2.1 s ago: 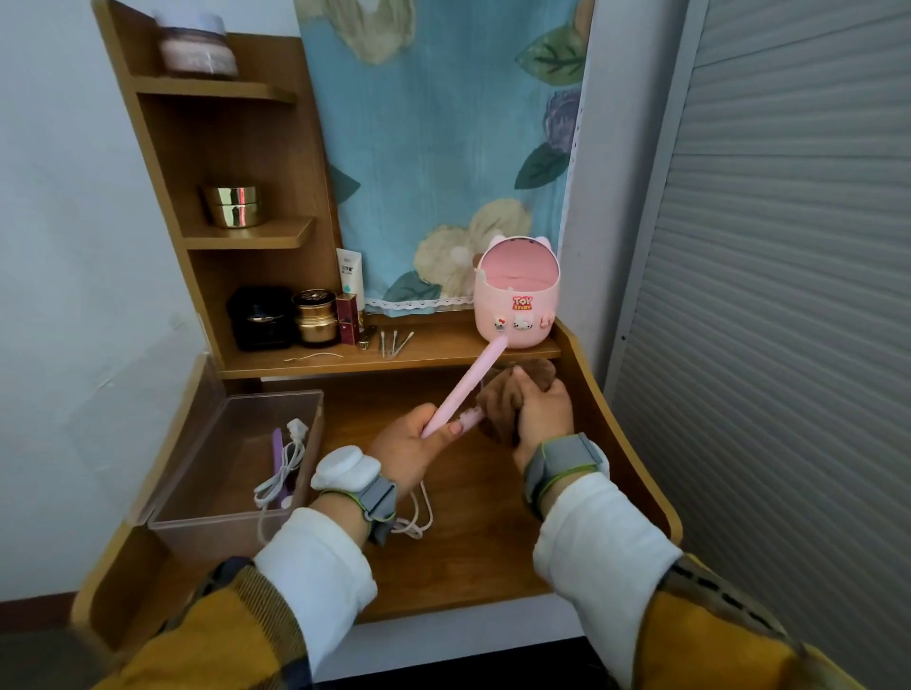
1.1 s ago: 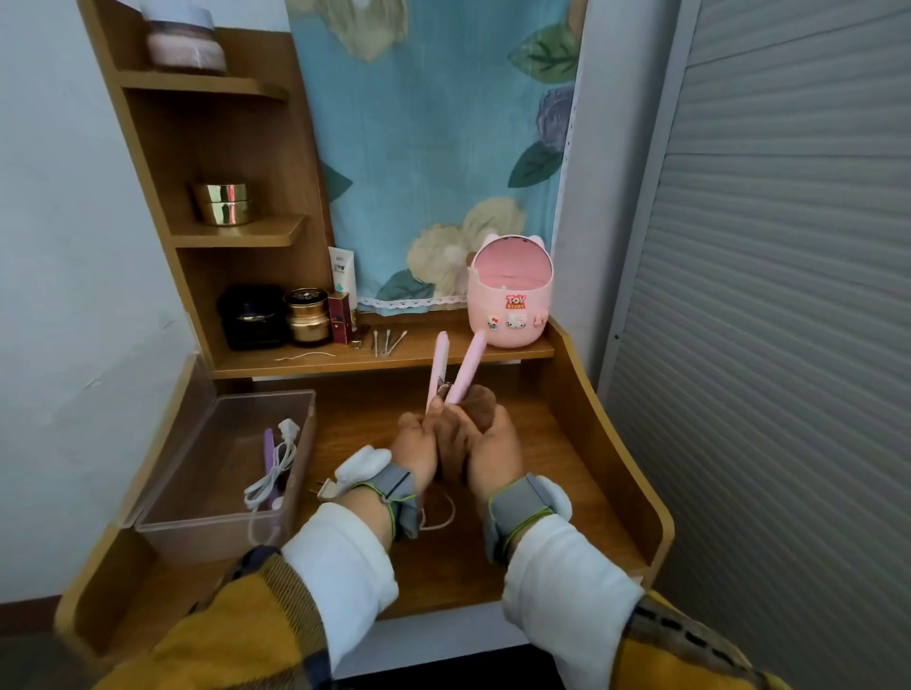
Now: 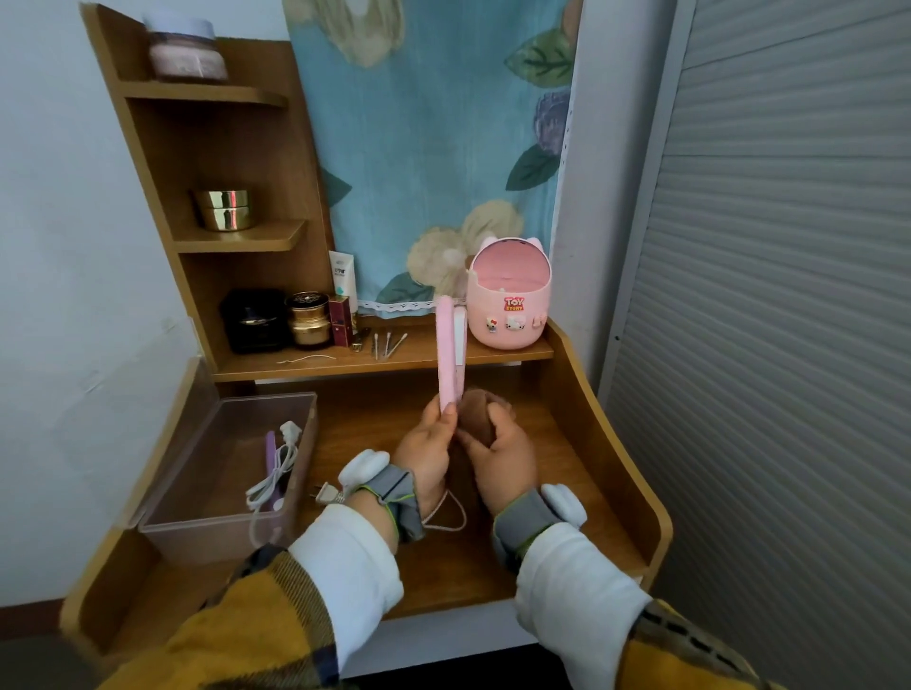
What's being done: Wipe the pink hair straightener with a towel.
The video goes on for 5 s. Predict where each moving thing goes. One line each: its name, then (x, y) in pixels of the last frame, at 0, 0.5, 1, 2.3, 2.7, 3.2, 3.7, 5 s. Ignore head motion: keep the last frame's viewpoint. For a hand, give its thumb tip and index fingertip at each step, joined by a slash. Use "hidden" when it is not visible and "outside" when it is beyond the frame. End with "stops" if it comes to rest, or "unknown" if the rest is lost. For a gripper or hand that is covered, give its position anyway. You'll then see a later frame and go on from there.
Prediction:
pink hair straightener with white cord: (450, 370) (425, 381) (457, 386) (466, 397) (444, 362) (435, 369) (421, 368) (393, 396)
brown towel: (477, 417) (507, 400) (475, 437) (510, 395) (458, 414) (450, 434) (445, 438) (452, 454)
left hand: (451, 403)/(457, 387) (444, 407)/(435, 414) (471, 424)/(471, 415) (452, 403)/(456, 425) (434, 369)/(433, 370) (435, 375)/(463, 388) (420, 375)/(443, 373) (425, 403)/(409, 398)
right hand: (456, 426)/(457, 407) (509, 391)/(519, 375) (464, 410)/(462, 386) (527, 361)/(510, 371) (453, 381)/(446, 386) (434, 396)/(441, 401) (430, 400)/(428, 399) (459, 423)/(451, 416)

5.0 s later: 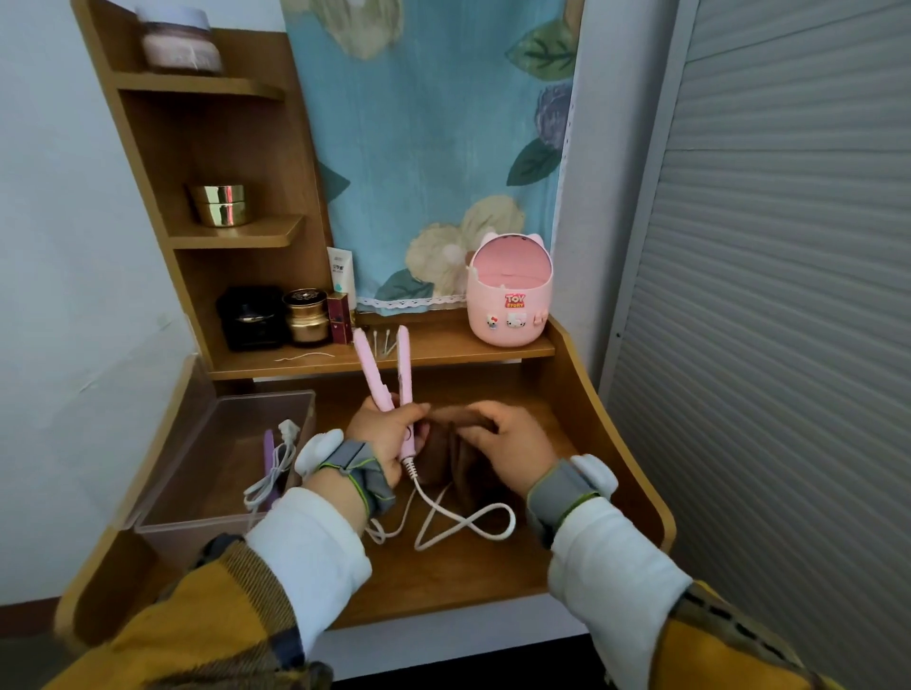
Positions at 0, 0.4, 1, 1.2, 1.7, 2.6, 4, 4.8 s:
pink hair straightener with white cord: (393, 394) (433, 400) (422, 398) (437, 406) (467, 411) (454, 398) (481, 394) (393, 367)
brown towel: (453, 452) (492, 449) (472, 445) (480, 458) (490, 417) (474, 418) (490, 426) (466, 464)
left hand: (425, 402)/(408, 396) (471, 417)/(449, 409) (457, 417)/(433, 407) (473, 422)/(453, 414) (474, 448)/(459, 419) (436, 394)/(449, 407) (465, 407)/(470, 391) (376, 359)/(400, 363)
right hand: (459, 421)/(452, 414) (527, 388)/(514, 396) (477, 421)/(474, 398) (472, 404)/(467, 404) (487, 394)/(499, 375) (451, 428)/(459, 393) (499, 376)/(494, 373) (464, 429)/(460, 422)

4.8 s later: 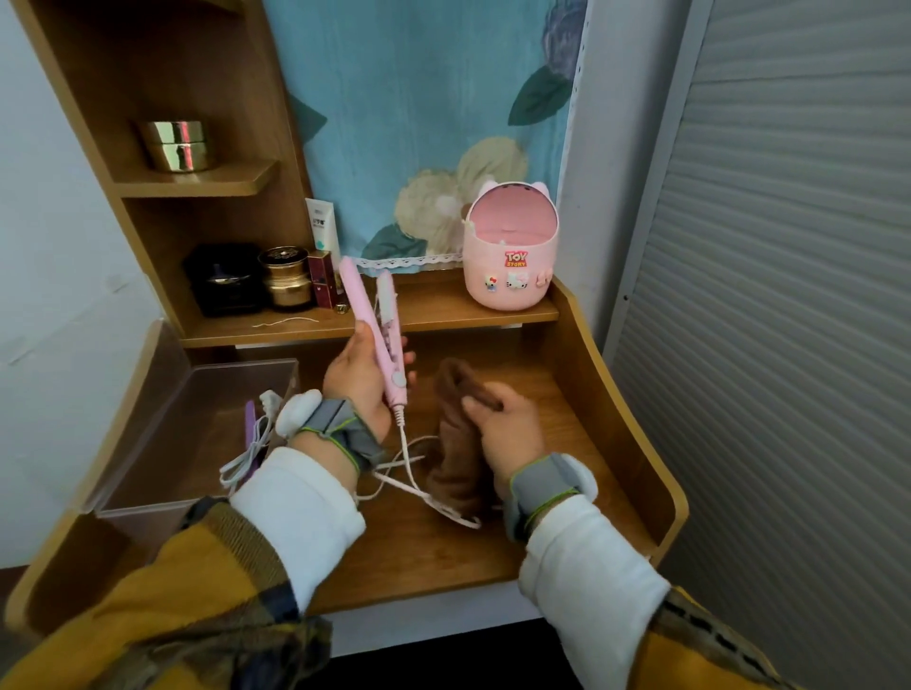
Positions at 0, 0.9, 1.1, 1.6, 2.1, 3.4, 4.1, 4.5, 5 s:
pink hair straightener with white cord: (380, 333) (372, 335) (374, 324) (340, 299) (392, 390) hidden (300, 393) (285, 396) (299, 394)
brown towel: (460, 438) (468, 437) (499, 411) (480, 415) (472, 390) (523, 388) (447, 454) (514, 404) (492, 389)
left hand: (361, 324)/(388, 329) (358, 323)/(372, 320) (357, 308)/(380, 311) (361, 281)/(351, 278) (426, 389)/(424, 376) (361, 313)/(378, 340) (420, 348)/(429, 349) (405, 331)/(423, 332) (395, 328)/(400, 323)
right hand: (458, 401)/(454, 394) (465, 412)/(464, 387) (509, 367)/(516, 346) (498, 396)/(497, 384) (505, 384)/(489, 381) (552, 336)/(535, 326) (434, 394)/(428, 353) (535, 339)/(528, 356) (509, 336)/(517, 336)

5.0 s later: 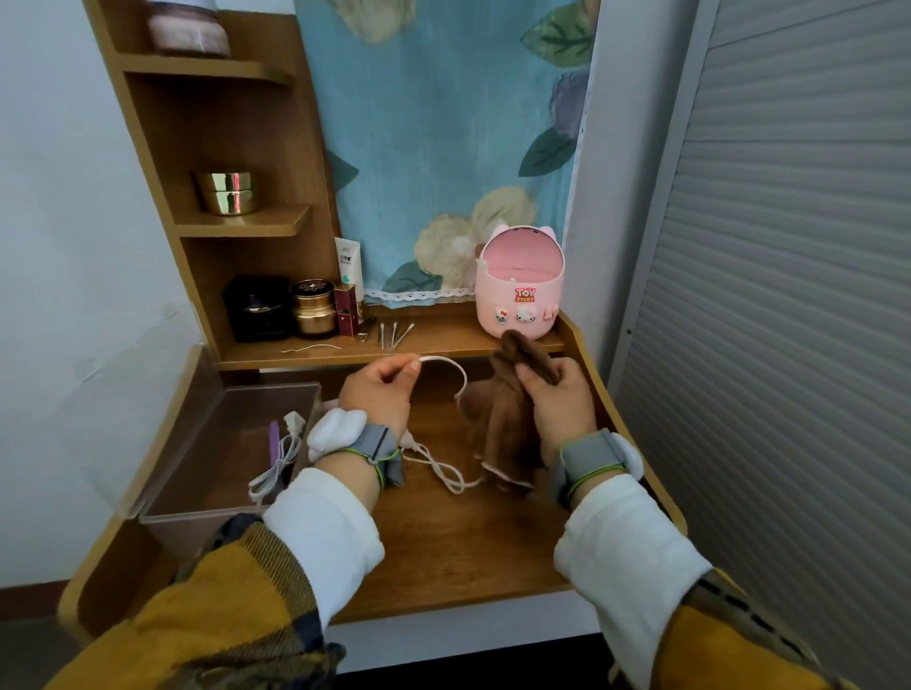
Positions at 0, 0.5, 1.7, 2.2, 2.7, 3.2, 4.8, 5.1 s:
brown towel: (503, 414) (466, 422) (496, 406) (510, 411) (488, 419) (487, 425) (517, 418) (505, 430)
left hand: (415, 356)/(419, 351) (461, 403)/(472, 378) (482, 401)/(484, 394) (445, 403)/(437, 412) (477, 384)/(464, 395) (467, 384)/(462, 386) (398, 433)/(386, 444) (444, 466)/(450, 468)
right hand: (518, 366)/(526, 366) (449, 399)/(471, 392) (489, 383)/(514, 376) (525, 367)/(540, 380) (497, 374)/(519, 376) (482, 387)/(510, 380) (531, 362)/(551, 368) (520, 384)/(544, 381)

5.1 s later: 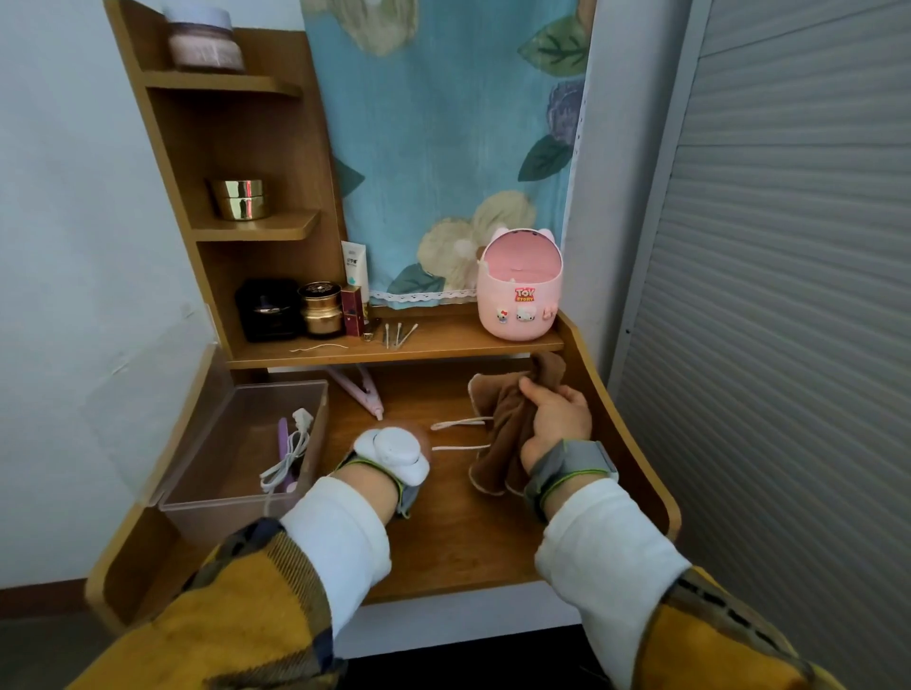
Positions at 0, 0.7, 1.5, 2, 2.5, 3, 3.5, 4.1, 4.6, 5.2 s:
brown towel: (507, 425) (486, 421) (489, 431) (488, 425) (518, 412) (482, 456) (460, 444) (461, 463) (473, 467) (486, 442)
left hand: (448, 461)/(454, 462) (472, 379)/(464, 385) (459, 408)/(451, 389) (473, 401)/(471, 416) (439, 465)/(422, 452) (468, 374)/(472, 357) (459, 371)/(461, 373) (456, 372)/(470, 363) (484, 414)/(476, 391) (473, 398)/(467, 355)
right hand: (521, 380)/(544, 378) (505, 395)/(488, 381) (502, 398)/(514, 388) (506, 381)/(519, 375) (538, 366)/(550, 360) (475, 429)/(492, 406) (457, 408)/(466, 402) (470, 398)/(470, 374) (479, 411)/(485, 397) (475, 415)/(485, 396)

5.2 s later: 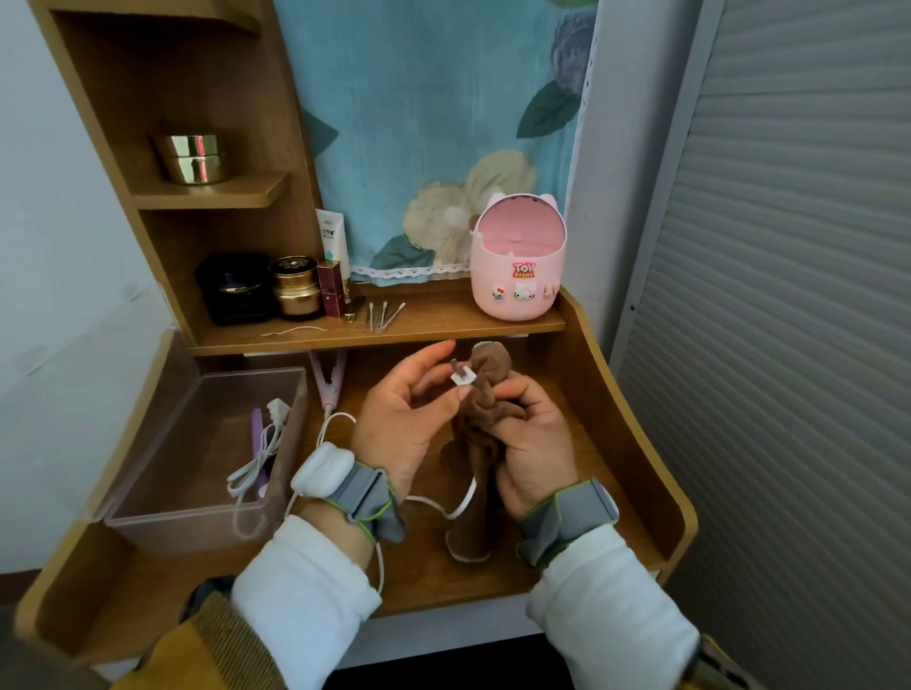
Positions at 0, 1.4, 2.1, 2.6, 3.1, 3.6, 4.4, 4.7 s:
pink hair straightener with white cord: (329, 381) (329, 381) (339, 385) (345, 387) (374, 411) (417, 482) (474, 502) (535, 498)
brown towel: (480, 441) (486, 440) (508, 429) (552, 426) (521, 440) (545, 428) (539, 424) (512, 373)
left hand: (465, 391)/(457, 341) (425, 321)/(428, 298) (478, 357)/(479, 334) (294, 288)/(296, 288) (437, 314)/(425, 329) (405, 284)/(401, 241) (335, 136)/(369, 165) (430, 289)/(400, 240)
right hand: (467, 410)/(478, 389) (465, 368)/(441, 354) (486, 356)/(461, 341) (546, 355)/(527, 339) (500, 363)/(482, 348) (530, 352)/(517, 330) (538, 372)/(519, 350) (520, 329)/(510, 304)

